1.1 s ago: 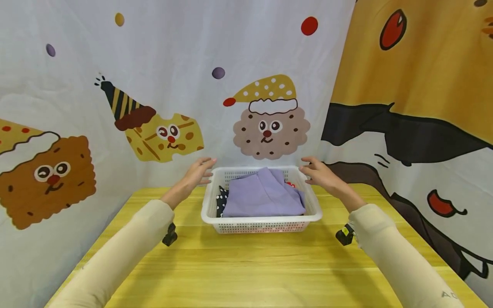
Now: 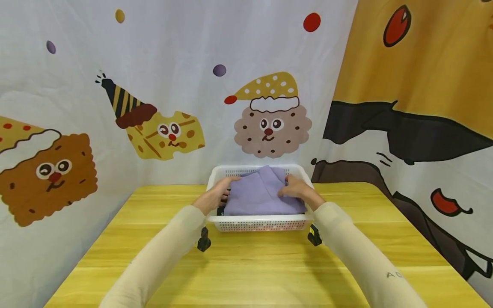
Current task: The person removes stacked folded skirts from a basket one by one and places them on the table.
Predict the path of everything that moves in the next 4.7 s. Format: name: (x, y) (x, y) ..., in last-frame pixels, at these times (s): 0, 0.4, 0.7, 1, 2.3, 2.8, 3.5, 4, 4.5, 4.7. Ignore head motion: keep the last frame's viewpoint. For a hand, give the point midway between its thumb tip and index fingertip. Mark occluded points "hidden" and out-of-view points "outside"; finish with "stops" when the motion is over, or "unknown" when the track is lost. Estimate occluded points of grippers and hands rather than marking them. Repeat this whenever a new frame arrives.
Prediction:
folded lavender skirt: (263, 193) (263, 193) (263, 193) (263, 194) (262, 194) (261, 187) (248, 183) (223, 190) (197, 194) (183, 194)
left hand: (236, 183) (238, 183) (237, 184) (239, 184) (243, 188) (242, 179) (225, 174) (199, 180) (174, 184) (162, 185)
right hand: (283, 186) (285, 184) (283, 182) (283, 187) (278, 190) (280, 179) (268, 175) (247, 183) (223, 185) (210, 184)

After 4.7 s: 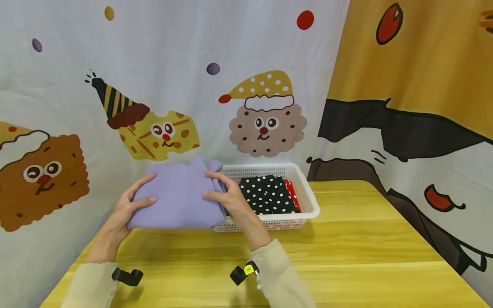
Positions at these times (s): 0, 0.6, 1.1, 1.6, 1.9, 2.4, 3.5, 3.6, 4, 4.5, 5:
folded lavender skirt: (177, 195) (154, 198) (149, 208) (157, 221) (160, 220) (160, 219) (160, 213) stops
left hand: (155, 186) (130, 189) (130, 196) (143, 209) (143, 211) (139, 213) (132, 219) (132, 219) (128, 220) (131, 215) (158, 188)
right hand: (205, 184) (182, 191) (172, 203) (173, 219) (177, 220) (182, 232) (183, 228) (183, 227) (183, 226) (176, 231) (201, 211)

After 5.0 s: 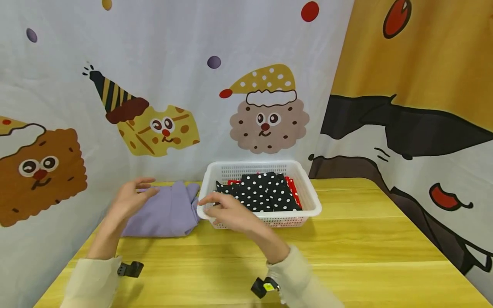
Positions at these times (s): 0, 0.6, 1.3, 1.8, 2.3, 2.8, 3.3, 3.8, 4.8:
black polka-dot skirt: (260, 193) (260, 193) (260, 193) (260, 193) (256, 194) (261, 190) (262, 190) (261, 190) (259, 175)
left hand: (157, 184) (211, 170) (231, 176) (231, 181) (233, 182) (235, 186) (234, 186) (237, 185) (234, 169)
right hand: (201, 209) (278, 171) (289, 178) (285, 186) (280, 196) (289, 182) (290, 182) (291, 181) (291, 167)

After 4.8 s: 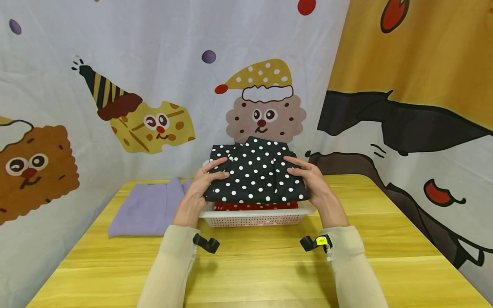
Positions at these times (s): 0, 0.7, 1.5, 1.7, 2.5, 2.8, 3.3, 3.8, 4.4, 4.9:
black polka-dot skirt: (255, 173) (260, 177) (263, 213) (263, 228) (262, 267) (262, 268) stops
left hand: (230, 167) (232, 168) (227, 203) (226, 215) (223, 254) (226, 259) (225, 258) (218, 254) (213, 246) (207, 213)
right hand: (287, 164) (292, 162) (300, 193) (301, 208) (302, 244) (299, 250) (297, 251) (297, 245) (301, 244) (307, 200)

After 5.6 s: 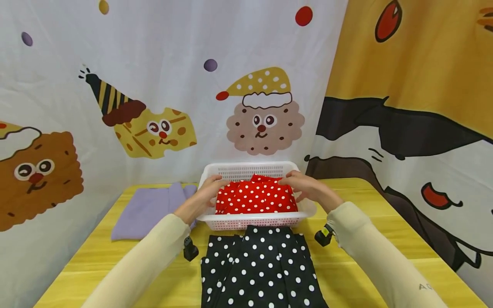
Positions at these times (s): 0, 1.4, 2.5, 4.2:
left hand: (225, 179) (233, 189) (236, 181) unknown

